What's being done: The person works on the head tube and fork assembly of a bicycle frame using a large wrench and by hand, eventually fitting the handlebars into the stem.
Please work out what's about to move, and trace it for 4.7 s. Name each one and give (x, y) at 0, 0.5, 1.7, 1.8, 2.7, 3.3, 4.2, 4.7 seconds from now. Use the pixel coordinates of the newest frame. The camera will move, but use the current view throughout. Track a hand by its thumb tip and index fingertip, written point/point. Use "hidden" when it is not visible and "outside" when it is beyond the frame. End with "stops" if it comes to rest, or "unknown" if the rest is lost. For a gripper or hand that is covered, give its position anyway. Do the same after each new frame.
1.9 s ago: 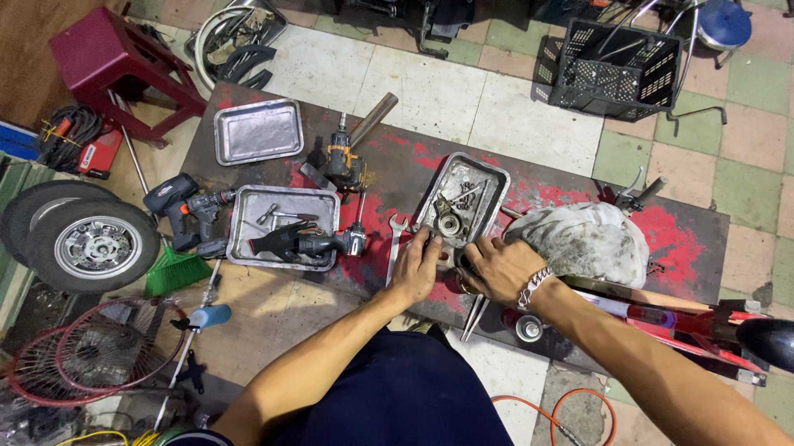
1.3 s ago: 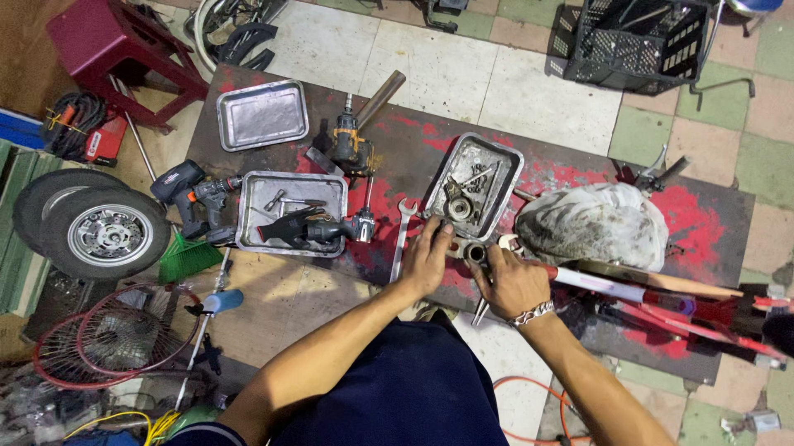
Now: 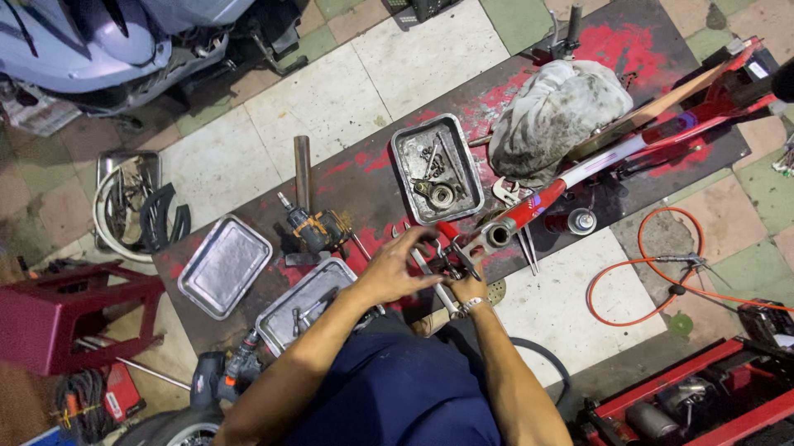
red bicycle fork with metal bracket: (471, 245) (487, 238) (472, 267) (478, 257) (478, 226) (482, 221) (470, 232) (483, 242)
left hand: (442, 284)/(434, 232) (447, 281)/(442, 233) (458, 282)/(442, 270) (467, 276)/(443, 267) (478, 227)/(446, 238) (462, 217)/(454, 228) (437, 250)/(429, 265) (432, 261)/(422, 271)
right hand: (441, 277)/(455, 252) (442, 260)/(477, 242) (462, 281)/(455, 266) (471, 284)/(460, 273) (423, 220)/(431, 218) (426, 231)/(425, 244) (425, 244)/(436, 253) (445, 154)/(442, 145)

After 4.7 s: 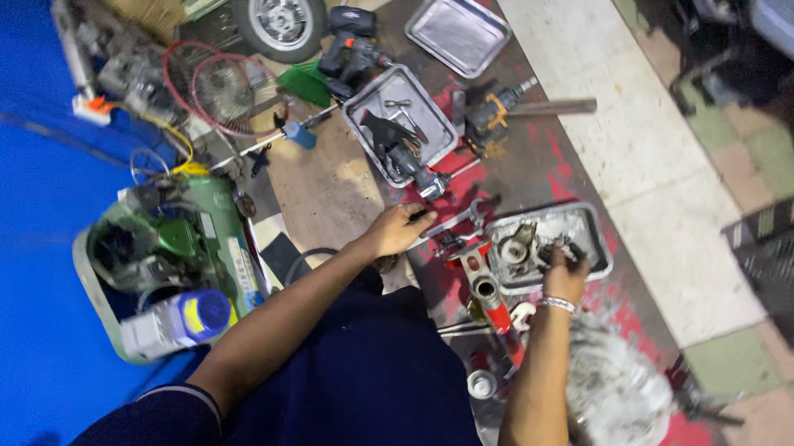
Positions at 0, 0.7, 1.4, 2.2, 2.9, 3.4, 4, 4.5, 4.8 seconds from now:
large silver combination wrench: (439, 227) (439, 227) (439, 227) (439, 227) (366, 268) (448, 373) (488, 369) (464, 373) (442, 366)
red bicycle fork with metal bracket: (474, 264) (474, 264) (474, 264) (474, 264) (474, 264) (446, 255) (457, 261) (451, 258) (447, 257)
left hand: (436, 214)/(426, 210) (405, 264)/(405, 258) (373, 273)/(368, 267) (384, 259)/(373, 259) (326, 272)/(332, 262) (457, 233)/(457, 225) (476, 240)/(473, 237) (472, 216)/(456, 232) (471, 217)/(456, 229)
right hand: (558, 241)/(568, 240) (423, 341)/(439, 354) (454, 329)/(450, 344) (419, 312)/(428, 322) (359, 291)/(354, 295) (441, 374)/(433, 395) (478, 361)/(477, 373) (461, 352)/(463, 361) (444, 350)/(443, 360)

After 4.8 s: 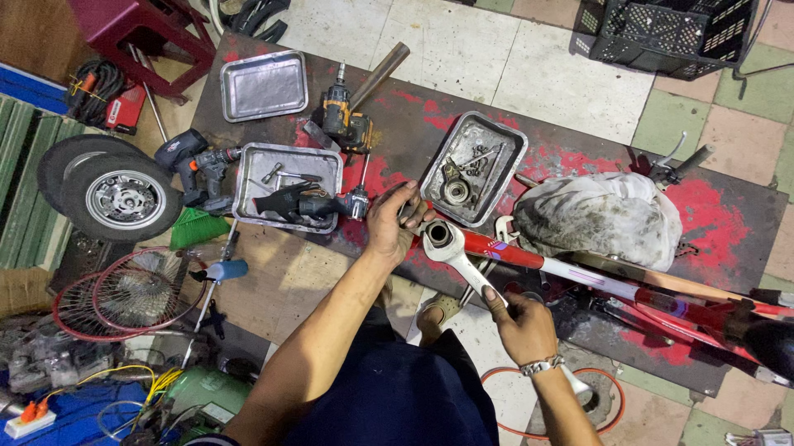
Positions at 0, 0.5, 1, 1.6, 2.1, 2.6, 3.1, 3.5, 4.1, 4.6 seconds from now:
large silver combination wrench: (499, 307) (462, 316) (446, 321) (454, 359) (373, 366) (344, 318) (332, 276) (333, 286) (423, 327) (500, 307)
red bicycle fork with metal bracket: (423, 228) (422, 230) (422, 233) (422, 240) (431, 231) (435, 234) (426, 236) (415, 236) (418, 219) (422, 207)
left hand: (409, 184)/(407, 202) (404, 187)/(403, 208) (401, 193)/(402, 214) (387, 222)/(413, 209) (408, 236)/(433, 223) (386, 229)/(433, 208) (395, 206)/(433, 202) (387, 207)/(431, 192) (438, 188)/(425, 218) (448, 181)/(430, 211)
right hand: (487, 293)/(496, 303) (459, 307)/(459, 325) (442, 319)/(439, 329) (445, 348)/(431, 369) (372, 352)/(354, 361) (341, 306)/(346, 324) (323, 269)/(332, 288) (327, 282)/(331, 302) (416, 302)/(415, 334) (463, 272)/(476, 305)

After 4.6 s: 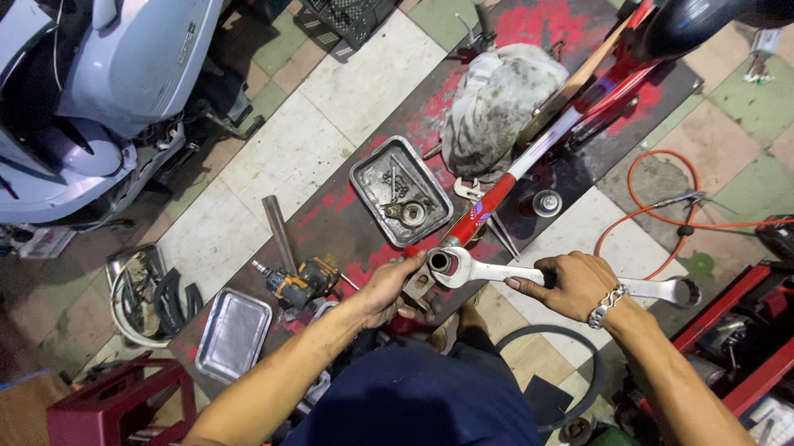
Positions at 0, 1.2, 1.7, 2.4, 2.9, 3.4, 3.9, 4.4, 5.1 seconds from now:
large silver combination wrench: (555, 278) (540, 308) (521, 339) (530, 314) (547, 276) (540, 278) (544, 291) (542, 311) (516, 328)
red bicycle fork with metal bracket: (423, 279) (419, 275) (417, 279) (410, 274) (416, 273) (419, 282) (418, 287) (414, 284) (406, 299)
left hand: (419, 256)/(435, 284) (419, 318)/(410, 293) (414, 320)/(416, 289) (417, 318)/(407, 294) (415, 321)/(402, 298) (419, 336)/(413, 307) (410, 335)/(411, 311) (404, 327)/(411, 308) (404, 336)/(396, 294)
right hand: (506, 289)/(539, 291) (491, 299)/(523, 309) (477, 315)/(506, 338) (483, 303)/(518, 322) (502, 286)/(532, 277) (496, 290)/(532, 285) (505, 301)/(537, 296) (500, 312)/(531, 315) (501, 326)/(520, 352)

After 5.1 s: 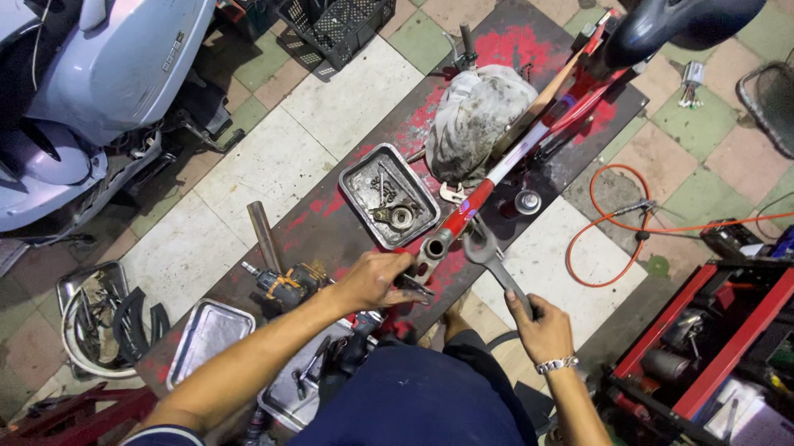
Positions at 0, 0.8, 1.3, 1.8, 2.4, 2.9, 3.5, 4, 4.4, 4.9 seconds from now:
large silver combination wrench: (521, 297) (466, 366) (464, 360) (463, 361) (494, 369) (471, 281) (480, 255) (494, 262) (511, 319) (493, 308)
red bicycle fork with metal bracket: (423, 266) (419, 280) (420, 278) (421, 282) (423, 272) (443, 256) (452, 253) (451, 255) (425, 287) (387, 292)
left hand: (422, 301)/(414, 262) (425, 290)/(407, 238) (429, 286)/(419, 236) (431, 290)/(419, 239) (425, 298)/(405, 257) (439, 277)/(426, 236) (457, 272)/(455, 221) (477, 269)/(458, 216) (364, 315)/(357, 311) (408, 307)/(368, 332)
right hand: (508, 295)/(524, 321) (452, 353)/(470, 377) (451, 349)/(469, 377) (446, 348)/(466, 373) (463, 360)/(475, 361) (428, 273)/(443, 269) (442, 275)/(446, 258) (444, 282)/(456, 264) (523, 325)/(513, 305) (507, 318)/(484, 298)

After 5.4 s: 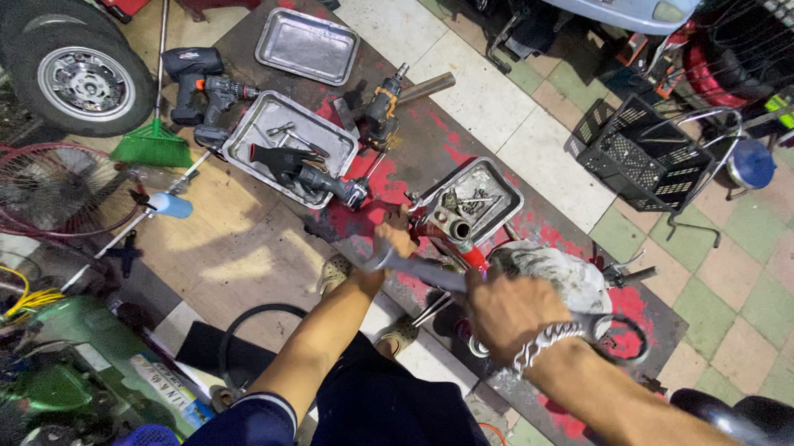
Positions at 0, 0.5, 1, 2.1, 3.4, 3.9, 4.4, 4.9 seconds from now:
large silver combination wrench: (484, 290) (500, 258) (454, 308) (475, 365) (398, 286) (427, 283) (454, 270) (454, 270)
left hand: (416, 235)/(418, 209) (418, 235)/(418, 211) (420, 233)/(415, 208) (413, 245)/(403, 215) (309, 281)/(308, 274) (343, 285)/(342, 277) (389, 302)/(386, 292) (475, 299)/(478, 312)
right hand: (477, 292)/(494, 281) (478, 266)/(488, 263) (450, 303)/(459, 292) (482, 390)/(481, 398) (394, 295)/(397, 298) (384, 307)/(382, 303) (416, 341)/(416, 338) (519, 318)/(525, 298)

